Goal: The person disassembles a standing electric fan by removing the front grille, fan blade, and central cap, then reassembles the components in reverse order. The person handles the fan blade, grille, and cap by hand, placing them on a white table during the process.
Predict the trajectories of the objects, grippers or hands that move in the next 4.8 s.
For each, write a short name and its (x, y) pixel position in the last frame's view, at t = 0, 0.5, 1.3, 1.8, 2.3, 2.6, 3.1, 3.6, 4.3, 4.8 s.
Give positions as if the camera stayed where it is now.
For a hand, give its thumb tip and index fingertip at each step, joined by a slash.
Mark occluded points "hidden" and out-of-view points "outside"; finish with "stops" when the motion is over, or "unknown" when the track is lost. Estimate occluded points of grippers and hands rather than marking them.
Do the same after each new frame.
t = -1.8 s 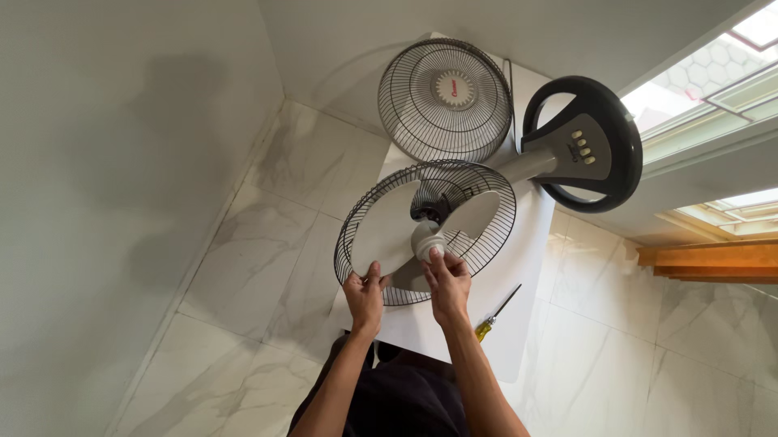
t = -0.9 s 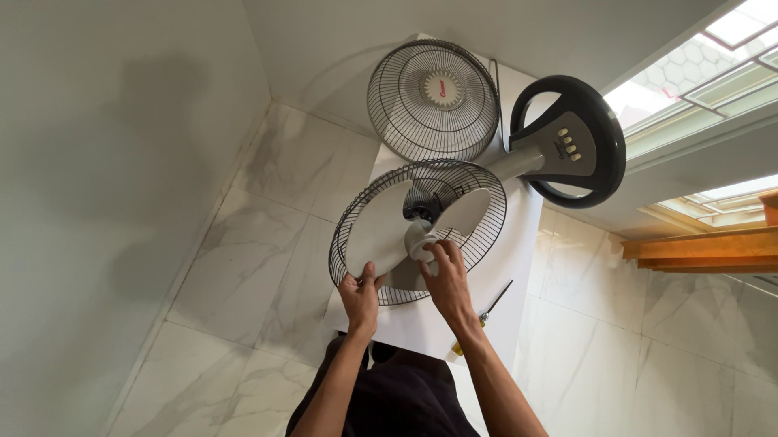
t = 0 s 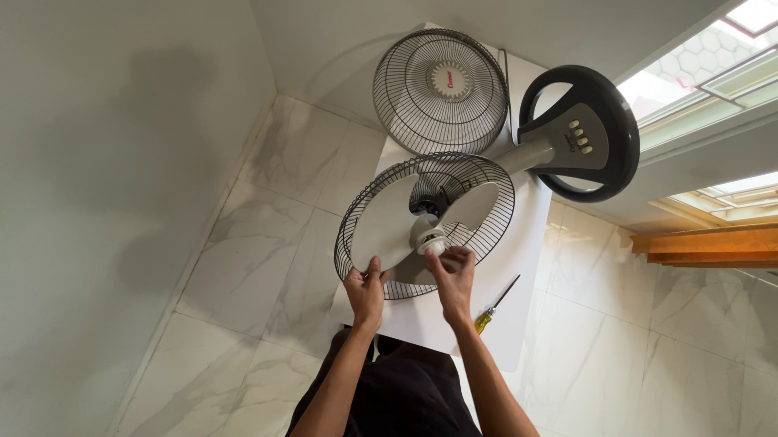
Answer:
white plastic blade cap: (433, 244) (430, 242) (448, 260) (469, 315) (500, 357) (505, 359) (491, 316) (497, 300) (531, 313) (542, 323)
left hand: (375, 259)/(381, 260) (374, 258)/(380, 257) (377, 266)/(368, 260) (454, 326)/(451, 307) (492, 368)/(488, 347) (510, 377)/(504, 353) (476, 319)/(478, 307) (485, 304)/(486, 292) (527, 319)/(522, 305) (536, 329)/(533, 317)
right hand: (431, 252)/(448, 249) (422, 253)/(439, 242) (448, 273)/(454, 259) (466, 322)/(469, 298) (521, 354)/(508, 341) (517, 352)/(504, 343) (513, 315)/(502, 307) (513, 301)/(508, 295) (547, 309)/(539, 302) (559, 315)/(543, 310)

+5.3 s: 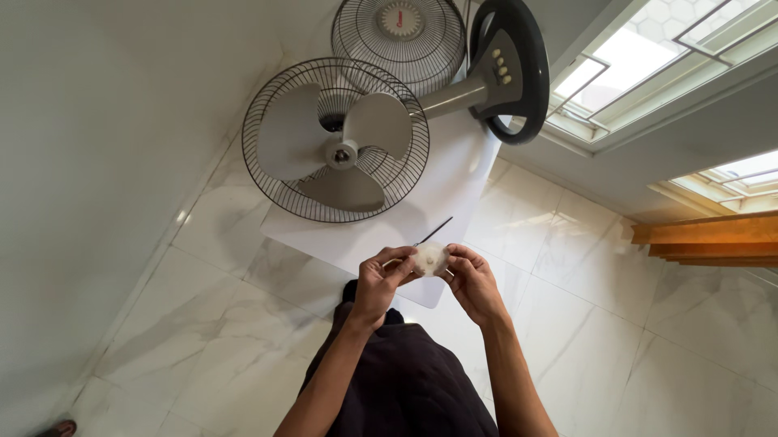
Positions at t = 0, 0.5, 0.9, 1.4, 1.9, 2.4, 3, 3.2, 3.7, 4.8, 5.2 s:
white plastic blade cap: (429, 259) (389, 245) (373, 246) (377, 246) (374, 247) (374, 242) (372, 240) (373, 239) (377, 243) (369, 239) (372, 245)
left hand: (414, 260)/(419, 253) (370, 243)/(377, 234) (354, 245)/(365, 235) (361, 249)/(362, 244) (358, 249)/(360, 241) (353, 239)/(364, 232) (351, 236)/(362, 229) (351, 238)/(362, 229) (361, 243)/(367, 234) (354, 245)/(356, 238) (357, 261)/(361, 255)
right hand: (454, 253)/(446, 250) (413, 244)/(407, 238) (398, 251)/(394, 242) (396, 259)/(395, 254) (394, 260)/(393, 253) (400, 246)/(392, 238) (399, 240)/(388, 234) (400, 242)/(390, 235) (399, 250)/(397, 239) (391, 250)/(392, 234) (396, 253)/(398, 239)

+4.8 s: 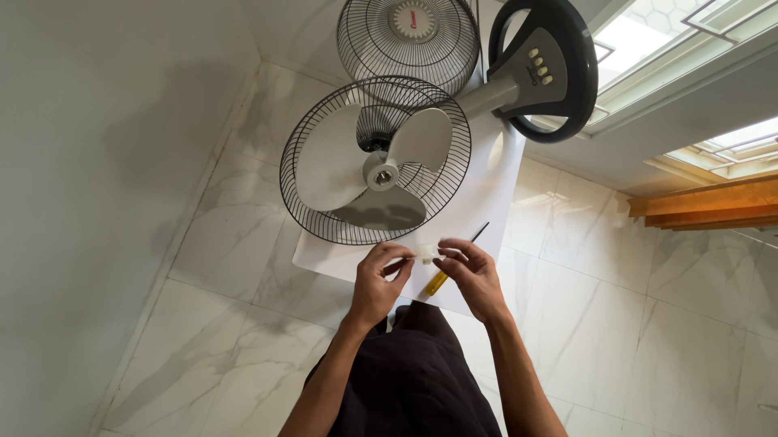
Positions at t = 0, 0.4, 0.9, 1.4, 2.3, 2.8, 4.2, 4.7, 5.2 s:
white plastic blade cap: (425, 254) (429, 258) (472, 289) (490, 294) (486, 271) (483, 262) (466, 283) stops
yellow-handled screwdriver: (449, 267) (449, 267) (449, 267) (449, 267) (449, 267) (449, 267) (459, 245) (452, 262) (452, 262)
left hand: (412, 263)/(414, 255) (416, 278)/(421, 272) (446, 302)/(452, 297) (466, 294)/(462, 282) (464, 280)/(462, 279) (459, 284)/(460, 277) (438, 269)/(431, 254) (375, 236)/(358, 227) (321, 206)/(319, 208)
right hand: (445, 261)/(441, 245) (450, 264)/(445, 248) (475, 291)/(469, 276) (490, 294)/(482, 288) (487, 279)/(483, 275) (477, 278)/(481, 265) (462, 291)/(476, 248) (448, 239)/(454, 223) (421, 207)/(418, 199)

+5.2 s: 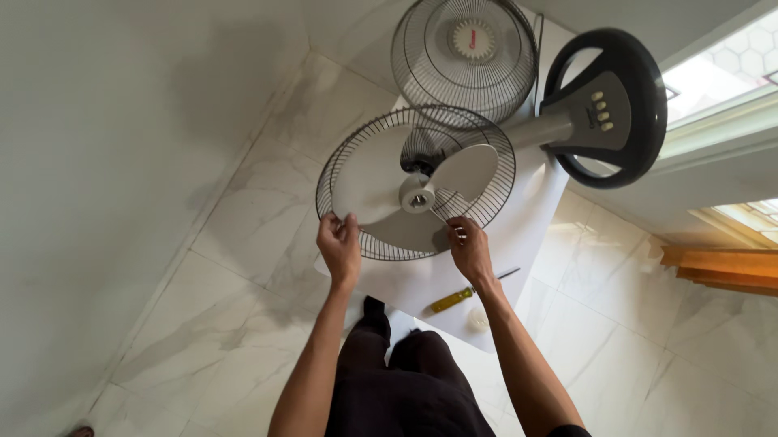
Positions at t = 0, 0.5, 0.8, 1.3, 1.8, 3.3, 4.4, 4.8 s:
left hand: (351, 214)/(348, 216) (368, 234)/(346, 230) (373, 207)/(354, 199) (357, 212)/(352, 213) (343, 230)/(329, 218) (371, 184)/(368, 171) (348, 217)/(343, 201) (350, 225)/(346, 210)
right hand: (449, 228)/(447, 220) (472, 196)/(469, 188) (459, 178)/(457, 167) (439, 176)/(445, 156) (465, 201)/(473, 194) (415, 233)/(416, 229) (435, 226)/(438, 219) (440, 224)/(442, 216)

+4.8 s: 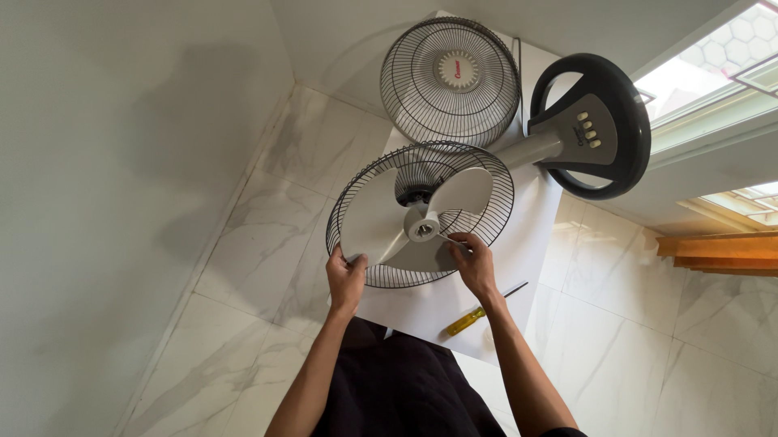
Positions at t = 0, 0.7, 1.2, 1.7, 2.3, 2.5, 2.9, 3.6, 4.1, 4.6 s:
grey three-blade fan propeller: (422, 225) (421, 224) (422, 223) (422, 224) (428, 229) (434, 237) (445, 260) (460, 317) (410, 324) (429, 342)
left hand: (365, 255)/(359, 240) (367, 256)/(362, 245) (367, 256)/(363, 243) (368, 258)/(365, 246) (373, 264)/(367, 249) (376, 274)/(370, 257) (387, 297)/(380, 281) (403, 376)/(399, 347) (357, 382)/(363, 357) (371, 410)/(364, 381)
right hand: (451, 246)/(451, 237) (418, 251)/(422, 216) (417, 244)/(414, 218) (418, 248)/(415, 221) (422, 253)/(421, 225) (427, 260)/(426, 235) (437, 280)/(439, 255) (437, 326)/(463, 292) (516, 357)/(474, 327) (503, 385)/(506, 363)

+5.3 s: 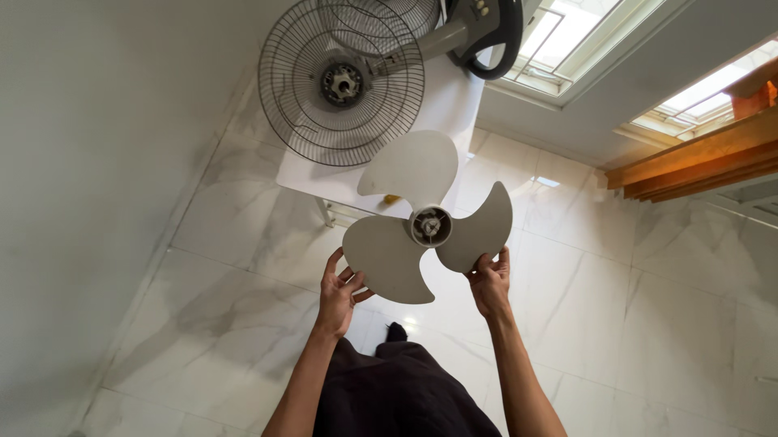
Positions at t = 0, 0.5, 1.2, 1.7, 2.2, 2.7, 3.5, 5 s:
grey three-blade fan propeller: (430, 226) (448, 229) (466, 208) (470, 217) (468, 227) (460, 214) (510, 201) (466, 161)
yellow-handled screwdriver: (393, 198) (393, 198) (393, 198) (393, 198) (393, 198) (393, 198) (419, 204) (356, 205)
left hand: (362, 270)/(350, 245) (390, 276)/(375, 253) (405, 265)/(416, 235) (396, 272)/(427, 244) (402, 267)/(424, 250) (406, 230)/(402, 226) (408, 227)/(399, 205) (379, 200)/(370, 178)
right hand: (481, 255)/(490, 245) (491, 257)/(499, 250) (527, 239)/(526, 229) (525, 247)/(534, 236) (517, 252)/(531, 235) (549, 229)/(527, 217) (529, 256)/(527, 253) (487, 204)/(486, 204)

